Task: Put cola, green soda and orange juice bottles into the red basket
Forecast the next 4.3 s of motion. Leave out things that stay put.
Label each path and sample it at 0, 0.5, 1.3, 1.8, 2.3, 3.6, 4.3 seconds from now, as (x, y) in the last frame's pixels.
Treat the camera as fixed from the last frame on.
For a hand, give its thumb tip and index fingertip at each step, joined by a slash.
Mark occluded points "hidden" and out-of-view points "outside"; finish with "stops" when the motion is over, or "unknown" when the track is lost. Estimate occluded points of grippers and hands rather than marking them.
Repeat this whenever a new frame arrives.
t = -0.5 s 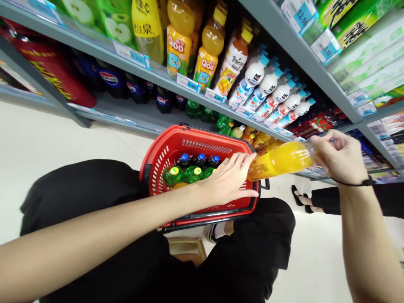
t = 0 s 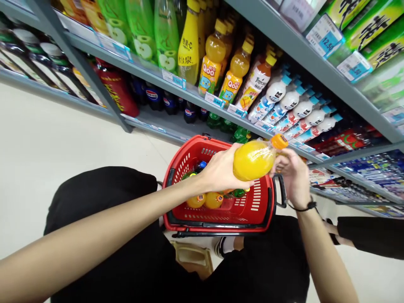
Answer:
large orange juice bottle with orange cap: (256, 159) (254, 176) (245, 169) (247, 165) (241, 170) (249, 166) (261, 169)
left hand: (253, 184)/(247, 151) (271, 172)/(264, 159) (260, 155)/(250, 141) (257, 145)/(244, 133) (251, 148)/(249, 125) (256, 150)/(256, 150) (261, 159)/(265, 149)
right hand: (289, 154)/(273, 151) (250, 184)/(217, 200) (256, 176)/(242, 178) unknown

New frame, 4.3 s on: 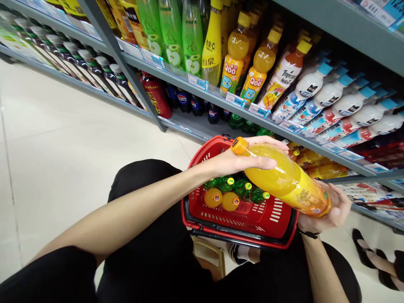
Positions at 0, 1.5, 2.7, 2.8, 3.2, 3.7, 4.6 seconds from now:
large orange juice bottle with orange cap: (284, 178) (262, 182) (249, 208) (247, 209) (246, 210) (245, 207) (245, 207)
left hand: (284, 170)/(290, 155) (280, 183)/(274, 156) (250, 220)/(257, 205) (247, 220)/(256, 206) (245, 219)/(253, 205) (253, 208)/(248, 205) (217, 184)/(214, 174)
right hand: (337, 209)/(327, 187) (275, 192)/(265, 192) (286, 201)/(284, 202) (286, 202)/(284, 202) (283, 201)/(282, 202) (280, 202)/(275, 204) (256, 197)/(256, 200)

